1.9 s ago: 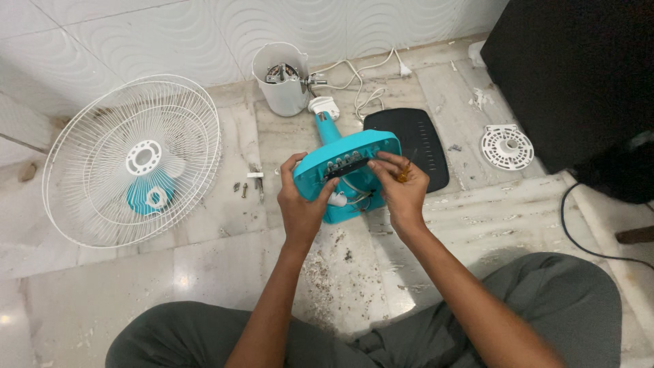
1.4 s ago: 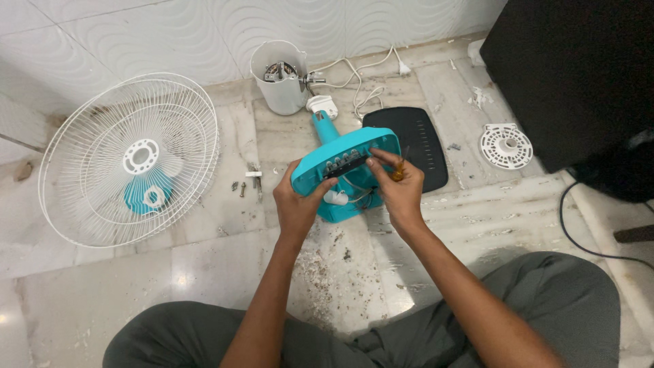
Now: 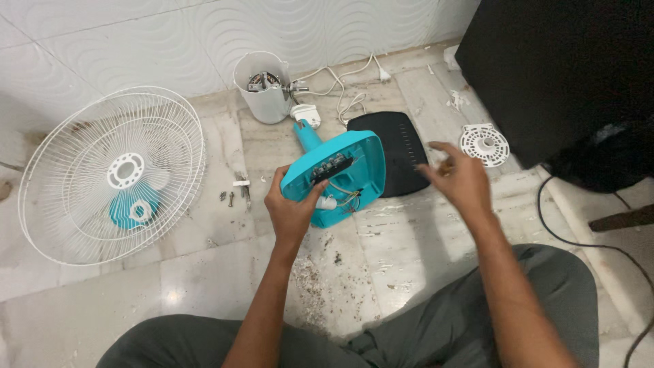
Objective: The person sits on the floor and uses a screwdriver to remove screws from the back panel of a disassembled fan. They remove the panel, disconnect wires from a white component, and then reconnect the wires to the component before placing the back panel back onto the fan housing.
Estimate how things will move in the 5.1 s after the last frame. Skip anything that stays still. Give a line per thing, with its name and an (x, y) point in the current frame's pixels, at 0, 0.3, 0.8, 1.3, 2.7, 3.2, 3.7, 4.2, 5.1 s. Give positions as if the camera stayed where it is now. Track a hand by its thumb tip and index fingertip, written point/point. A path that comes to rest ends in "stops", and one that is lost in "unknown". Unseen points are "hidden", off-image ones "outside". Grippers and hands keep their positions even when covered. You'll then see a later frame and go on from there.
yellow-handled screwdriver: (447, 165) (477, 169) (465, 168) (394, 174) (391, 173) (385, 182) (382, 184) stops
left hand: (326, 182)/(303, 169) (326, 181)/(304, 169) (326, 181)/(303, 168) (325, 184)/(312, 174) stops
right hand: (422, 172)/(433, 150) (464, 177)/(467, 170) (454, 168)/(457, 164) (366, 170)/(363, 163) (363, 166)/(367, 160) (384, 189)/(391, 179) (377, 185)/(384, 180) stops

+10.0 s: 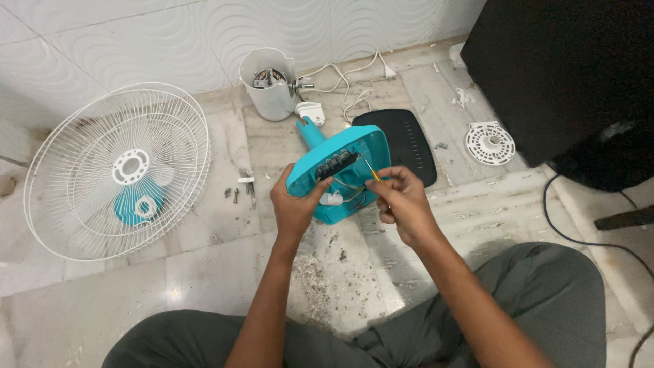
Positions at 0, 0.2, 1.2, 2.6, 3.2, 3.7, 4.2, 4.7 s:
right hand: (371, 182)/(378, 177) (375, 180)/(381, 178) (372, 187)/(384, 174) (376, 178)/(383, 174) (381, 171)/(373, 182) (374, 177)/(381, 177) (375, 178)/(379, 172) (383, 172)/(371, 183)

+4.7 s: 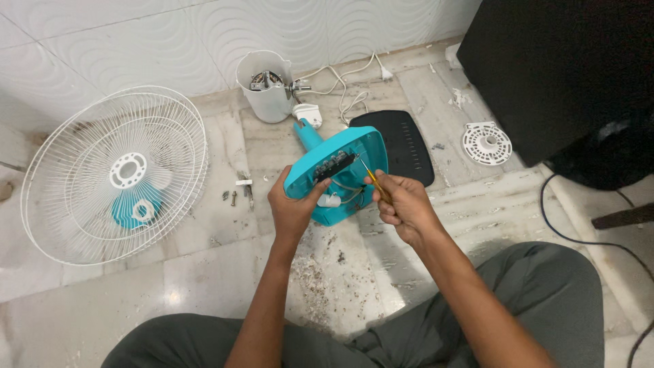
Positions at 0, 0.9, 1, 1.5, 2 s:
right hand: (379, 172)/(367, 184) (373, 177)/(377, 172) stops

